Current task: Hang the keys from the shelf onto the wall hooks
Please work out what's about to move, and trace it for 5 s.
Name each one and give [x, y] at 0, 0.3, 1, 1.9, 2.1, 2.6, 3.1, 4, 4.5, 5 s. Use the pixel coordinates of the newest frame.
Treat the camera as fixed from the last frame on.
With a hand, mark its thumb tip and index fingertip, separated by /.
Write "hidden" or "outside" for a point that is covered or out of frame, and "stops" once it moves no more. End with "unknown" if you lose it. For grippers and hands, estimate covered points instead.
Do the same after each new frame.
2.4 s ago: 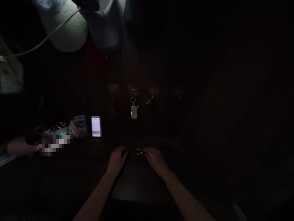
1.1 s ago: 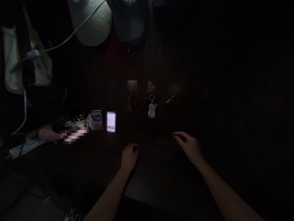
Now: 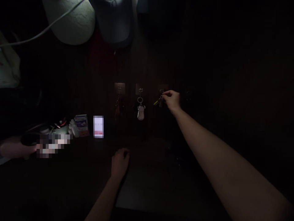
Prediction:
small bunch of metal keys: hidden hidden hidden hidden hidden hidden [151, 152] [160, 152] [165, 137] [170, 104]
left hand: [127, 155]/[129, 153] [127, 155]/[129, 153] [127, 154]/[129, 152] [125, 154]/[127, 151] [125, 154]/[128, 151] [132, 149]/[132, 147] [151, 147]/[147, 146] [159, 154]/[158, 150] [156, 150]/[154, 148] [156, 151]/[155, 149]
right hand: [163, 96]/[162, 95] [163, 96]/[161, 97] [164, 98]/[160, 98] [157, 147]/[154, 144] [156, 151]/[152, 148] [155, 153]/[150, 152] [155, 151]/[153, 151] [163, 145]/[163, 147] [168, 130]/[167, 132] [170, 95]/[170, 97]

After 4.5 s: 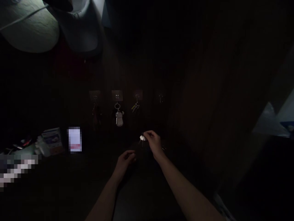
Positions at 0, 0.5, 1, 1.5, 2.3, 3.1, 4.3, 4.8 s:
small bunch of metal keys: [142, 140] [144, 108] [139, 108] stops
silver key with dark strap: hidden hidden hidden hidden hidden [151, 152] [137, 170] [132, 179]
left hand: [135, 154]/[135, 152] [136, 155]/[136, 153] [137, 155]/[136, 154] [136, 155]/[136, 153] [137, 157]/[137, 155] [138, 157]/[138, 156] [135, 163]/[139, 158] [131, 156]/[131, 152]
right hand: [144, 133]/[144, 135] [143, 100]/[144, 102] [138, 102]/[138, 103] [141, 112]/[140, 108] [163, 143]/[158, 139] [156, 153]/[153, 148] [165, 152]/[160, 147] [163, 154]/[160, 152]

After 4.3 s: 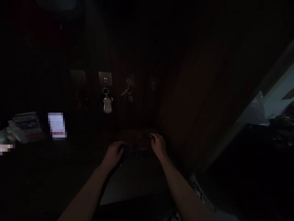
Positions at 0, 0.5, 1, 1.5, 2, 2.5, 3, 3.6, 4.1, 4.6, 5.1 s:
key with brown fob: hidden hidden [144, 139] [144, 137] [127, 140] [124, 139] [125, 134] [153, 102] [151, 103] [151, 106] [151, 106]
silver key with dark strap: [124, 155] [118, 164] stops
left hand: [123, 149]/[127, 145] [118, 142]/[119, 139] [120, 143]/[122, 139] [120, 143]/[123, 138] [124, 143]/[125, 139] [120, 139]/[122, 139] [120, 139]/[121, 136] [117, 138]/[117, 136] stops
right hand: [153, 139]/[149, 134] [151, 141]/[148, 140] [149, 141]/[147, 142] [147, 134]/[146, 135] [129, 138]/[128, 139] [127, 134]/[124, 134] [126, 130]/[125, 131] [155, 94]/[155, 96] [152, 95]/[153, 96] [153, 110]/[152, 109] [139, 135]/[137, 135]

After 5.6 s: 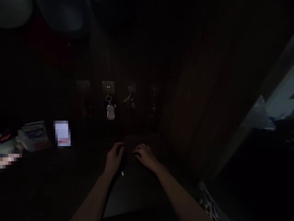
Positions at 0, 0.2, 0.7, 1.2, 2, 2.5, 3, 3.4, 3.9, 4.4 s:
key with blue fob: hidden [131, 155] [131, 153] [131, 151] [135, 144] [155, 109] [155, 103] stops
left hand: [123, 147]/[124, 145] [125, 149]/[127, 147] [132, 156]/[133, 152] [129, 152]/[130, 151] [128, 150]/[129, 148] [127, 149]/[128, 148] [127, 150]/[128, 149] [127, 150]/[129, 149] [128, 150]/[129, 149] [129, 151]/[130, 151]
right hand: [135, 156]/[131, 154] [134, 156]/[133, 156] [134, 149]/[132, 150] [135, 148]/[132, 148] [138, 141]/[137, 143] [157, 104]/[157, 105] [157, 98]/[157, 98] [156, 102]/[156, 102] [155, 112]/[154, 112] [152, 134]/[151, 133]

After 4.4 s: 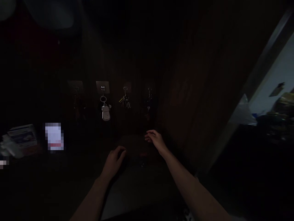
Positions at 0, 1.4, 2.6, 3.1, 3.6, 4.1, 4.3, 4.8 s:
key with pink fob: hidden [140, 149] [130, 150] [129, 153] [140, 143] [150, 121] [151, 113] [149, 105]
left hand: [125, 151]/[127, 151] [124, 152]/[127, 149] [125, 150]/[126, 149] [126, 150]/[127, 151] [120, 147]/[123, 147] stops
right hand: [148, 134]/[147, 133] [140, 142]/[140, 145] [135, 148]/[133, 147] [129, 154]/[129, 153] [140, 140]/[140, 141] [151, 117]/[151, 119] [152, 108]/[153, 110] [151, 98]/[152, 100]

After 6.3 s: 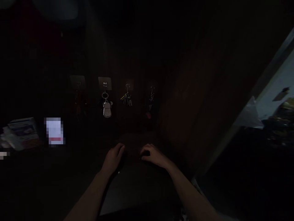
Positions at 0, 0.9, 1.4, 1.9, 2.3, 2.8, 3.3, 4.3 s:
key with red oval fob: [144, 153] [133, 147] [130, 152] [130, 151] [131, 151] [132, 147] [151, 113] [151, 106]
left hand: [125, 147]/[126, 149] [130, 150]/[133, 147] [127, 147]/[130, 150] [127, 146]/[130, 150] [128, 147]/[131, 152] [125, 144]/[130, 144] [121, 143]/[124, 143] [118, 142]/[120, 143]
right hand: [142, 159]/[140, 156] [136, 140]/[136, 141] [136, 141]/[136, 138] [136, 143]/[135, 141] [136, 142]/[136, 143] [143, 131]/[143, 131] [155, 105]/[154, 104] [153, 101]/[153, 96]

